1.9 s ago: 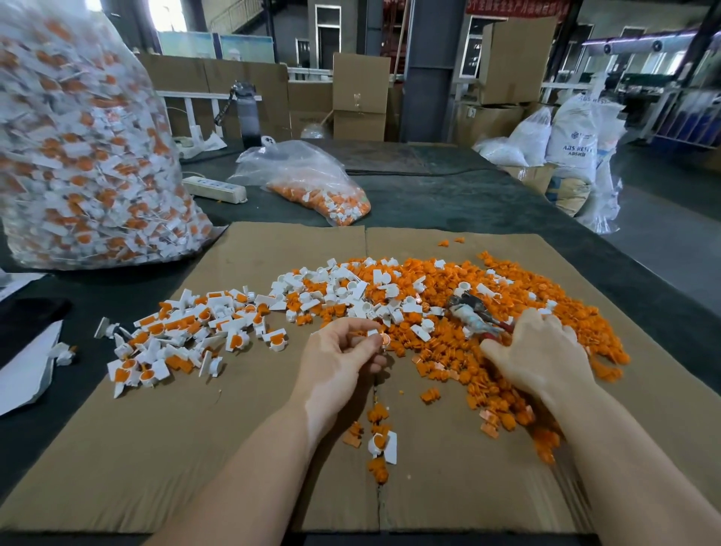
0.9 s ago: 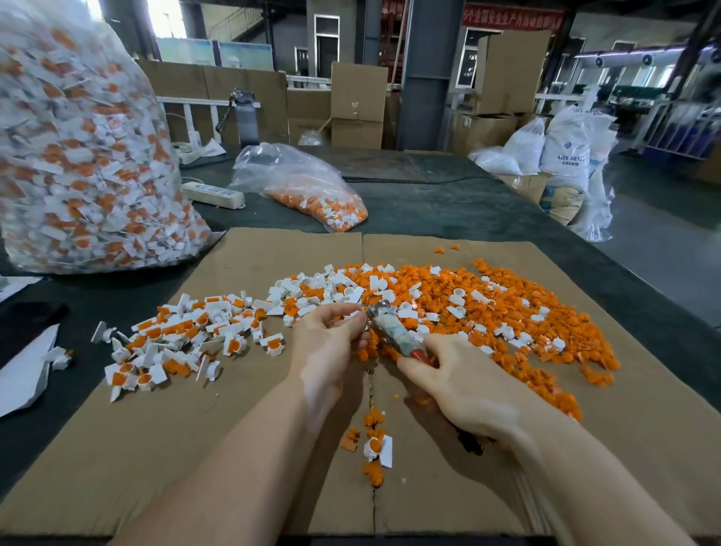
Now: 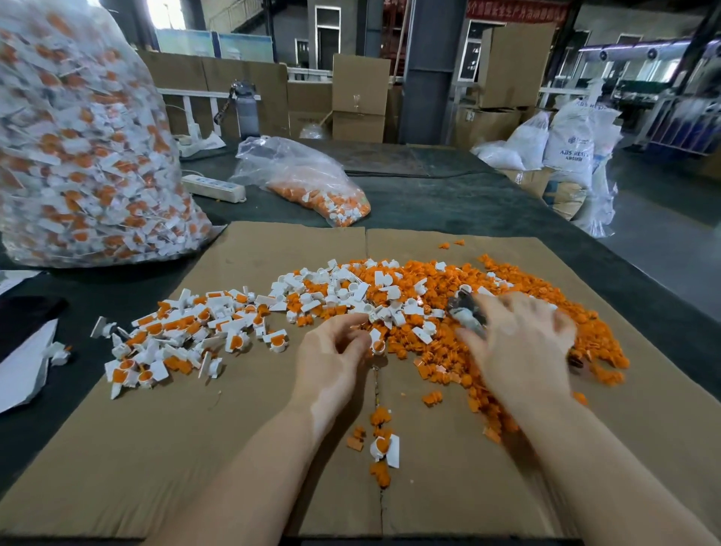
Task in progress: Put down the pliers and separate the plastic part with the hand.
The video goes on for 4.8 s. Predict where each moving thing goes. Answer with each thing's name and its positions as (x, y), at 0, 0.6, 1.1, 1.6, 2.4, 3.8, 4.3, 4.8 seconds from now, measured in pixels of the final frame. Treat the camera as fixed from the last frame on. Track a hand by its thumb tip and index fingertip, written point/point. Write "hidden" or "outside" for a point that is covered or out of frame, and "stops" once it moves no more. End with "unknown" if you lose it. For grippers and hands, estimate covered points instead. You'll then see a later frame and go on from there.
red and black handled pliers: (482, 323) (497, 340) stops
small white and orange plastic part: (374, 337) (377, 352) hidden hidden hidden hidden hidden hidden
small white and orange plastic part: hidden hidden (319, 340) (333, 335) (373, 331) (383, 338) stops
left hand: (365, 330)/(369, 309) (388, 354)/(392, 329) (278, 312)/(278, 296) (334, 324)/(343, 309) (380, 332)/(386, 329) (383, 340)/(390, 339) (380, 341)/(387, 324) (388, 337)/(389, 329)
right hand: (455, 322)/(472, 293) (385, 352)/(384, 351) (390, 348)/(389, 348) (387, 372)/(367, 345) (403, 338)/(399, 331) (398, 337)/(393, 332) (390, 346)/(381, 321) (388, 347)/(381, 326)

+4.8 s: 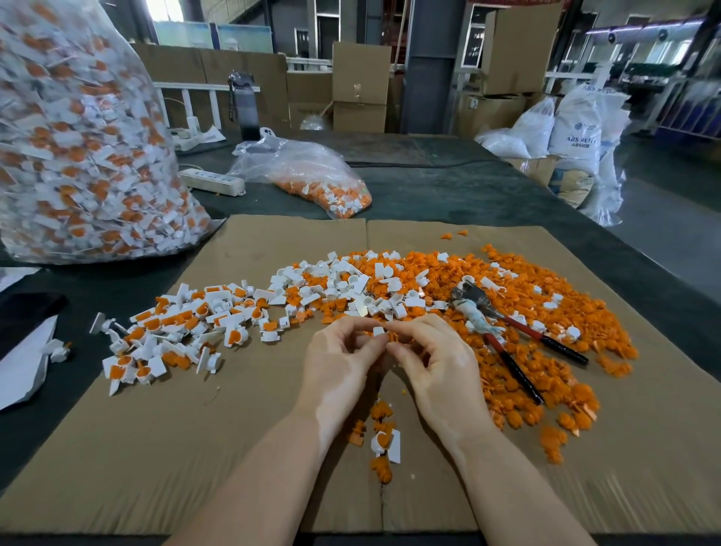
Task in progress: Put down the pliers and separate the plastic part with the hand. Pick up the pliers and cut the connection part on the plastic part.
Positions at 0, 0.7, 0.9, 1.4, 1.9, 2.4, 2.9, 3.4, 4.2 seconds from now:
red and black handled pliers: (500, 331) (498, 328) (495, 318) (417, 334) (414, 339) (469, 330) (499, 333) stops
small white and orange plastic part: (381, 332) (380, 328) (378, 326) (362, 302) (361, 306) (364, 319) (377, 329) (379, 335) hidden
left hand: (388, 330)/(389, 321) (388, 327)/(385, 320) (386, 326)/(382, 320) (362, 303)/(361, 300) (363, 308)/(365, 304) (362, 319)/(365, 306) (370, 320)/(378, 314) (372, 330)/(381, 318) (266, 308)/(272, 292)
right hand: (388, 340)/(381, 319) (476, 331)/(509, 328) (480, 314)/(514, 319) (411, 334)/(423, 368) (391, 331)/(416, 359) (435, 329)/(466, 324) (409, 334)/(405, 309) (388, 343)/(389, 343) (408, 349)/(400, 345)

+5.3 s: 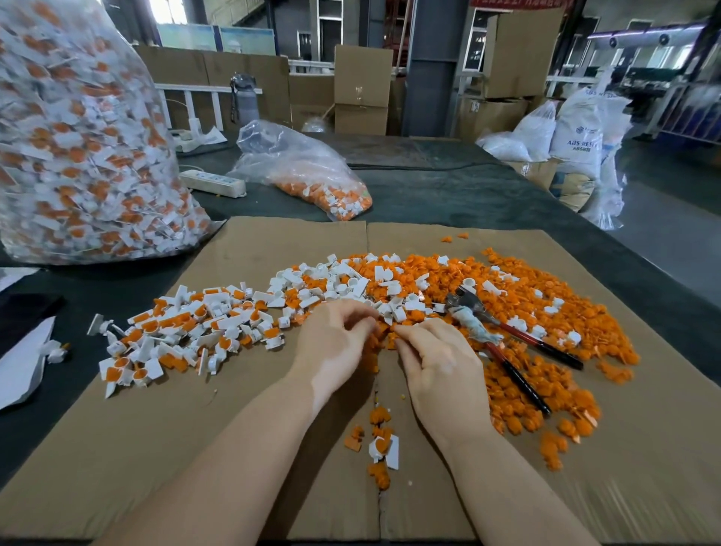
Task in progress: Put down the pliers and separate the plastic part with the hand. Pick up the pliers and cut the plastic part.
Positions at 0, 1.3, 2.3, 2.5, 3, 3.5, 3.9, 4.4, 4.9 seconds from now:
small white and orange plastic part: hidden (357, 336) (373, 340) (378, 344) (376, 342) stops
left hand: (369, 313)/(382, 307) (348, 318)/(357, 316) (377, 345)/(376, 339) (381, 351)/(379, 349) (376, 347)/(376, 345) (373, 348)/(380, 331) (375, 349)/(381, 332) (381, 344)/(379, 332) (377, 340)/(378, 328)
right hand: (401, 342)/(399, 332) (414, 331)/(411, 328) (388, 351)/(396, 360) (389, 357)/(402, 369) (382, 354)/(387, 363) (385, 351)/(377, 332) (383, 352)/(374, 332) (396, 340)/(395, 321) (474, 342)/(503, 330)

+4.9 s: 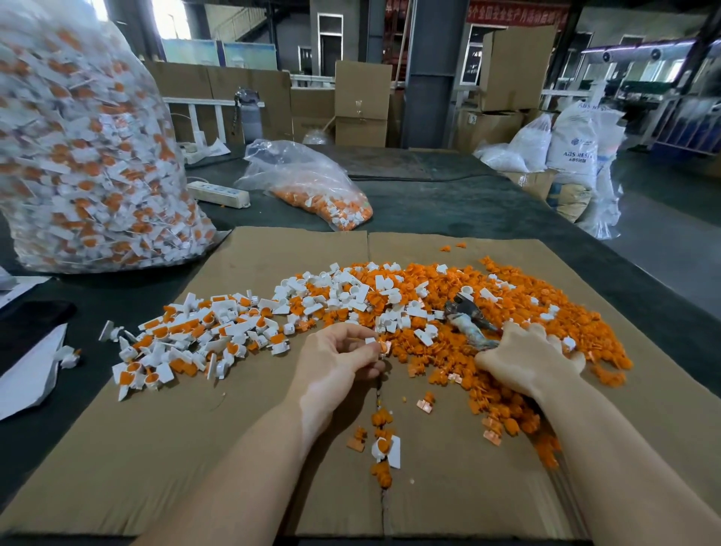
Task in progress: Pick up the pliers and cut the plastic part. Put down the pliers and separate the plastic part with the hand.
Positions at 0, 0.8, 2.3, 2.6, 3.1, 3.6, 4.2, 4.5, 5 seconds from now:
red and black handled pliers: (491, 339) (421, 341) (473, 324) (492, 339) stops
small white and orange plastic part: (376, 343) (365, 313) (372, 339) (372, 341) (372, 342) (377, 357) (371, 349) hidden hidden
left hand: (379, 345)/(380, 334) (365, 315)/(366, 307) (363, 333)/(363, 315) (372, 350)/(374, 324) (382, 357)/(386, 326) (381, 359)/(390, 330) (378, 348)/(381, 324) (288, 315)/(285, 311) (318, 321)/(324, 306)
right hand: (473, 347)/(501, 336) (405, 344)/(420, 369) (437, 322)/(450, 293) (380, 352)/(378, 351) (383, 356)/(380, 345) (386, 359)/(389, 363) (389, 353)/(382, 348) (402, 349)/(398, 347) (403, 355)/(398, 358)

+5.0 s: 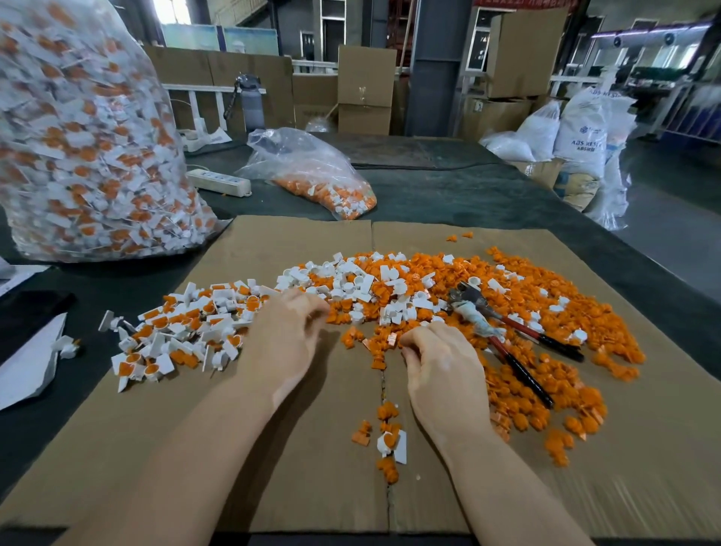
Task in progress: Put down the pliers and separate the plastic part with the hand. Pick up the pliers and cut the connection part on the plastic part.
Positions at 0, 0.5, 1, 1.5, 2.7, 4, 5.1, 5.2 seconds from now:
small white and orange plastic part: hidden hidden hidden (359, 325) (375, 334) (377, 345) (378, 328) (375, 325)
left hand: (322, 312)/(328, 297) (384, 334)/(387, 324) (361, 314)/(363, 301) (374, 323)/(366, 315) (375, 332)/(378, 325) (374, 333)/(383, 329) (380, 331)/(380, 324) (378, 325)/(378, 320)
right hand: (409, 348)/(404, 350) (389, 350)/(387, 338) (403, 339)/(401, 338) (404, 335)/(400, 334) (397, 338)/(398, 339) (387, 347)/(378, 325) (484, 340)/(515, 328) (493, 328)/(517, 319)

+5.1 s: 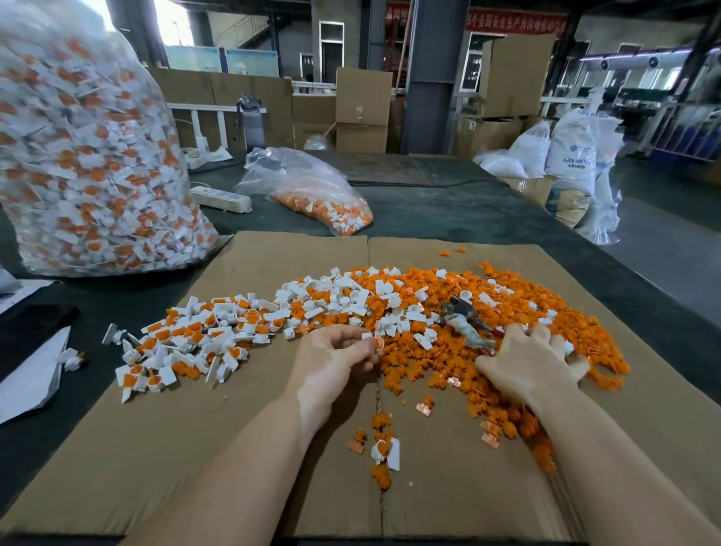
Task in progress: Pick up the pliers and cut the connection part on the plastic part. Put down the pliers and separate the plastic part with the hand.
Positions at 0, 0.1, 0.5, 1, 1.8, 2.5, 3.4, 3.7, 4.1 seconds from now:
red and black handled pliers: (489, 342) (490, 339) (490, 337) (488, 324) (408, 341) (413, 344) (480, 339) (486, 337) (486, 337)
small white and orange plastic part: (373, 340) (370, 337) (365, 335) (363, 329) (357, 309) (361, 311) (355, 344) (358, 345) (359, 357)
left hand: (375, 343)/(375, 336) (373, 338)/(373, 332) (369, 335)/(367, 330) (369, 330)/(368, 325) (358, 312)/(358, 310) (363, 315)/(365, 312) (346, 333)/(354, 313) (346, 332)/(356, 313) (369, 360)/(374, 333)
right hand: (476, 352)/(505, 340) (483, 340)/(507, 332) (465, 338)/(501, 325) (463, 320)/(489, 323) (398, 345)/(406, 372) (394, 347)/(413, 360) (448, 336)/(482, 331) (423, 331)/(431, 308) (376, 360)/(372, 358)

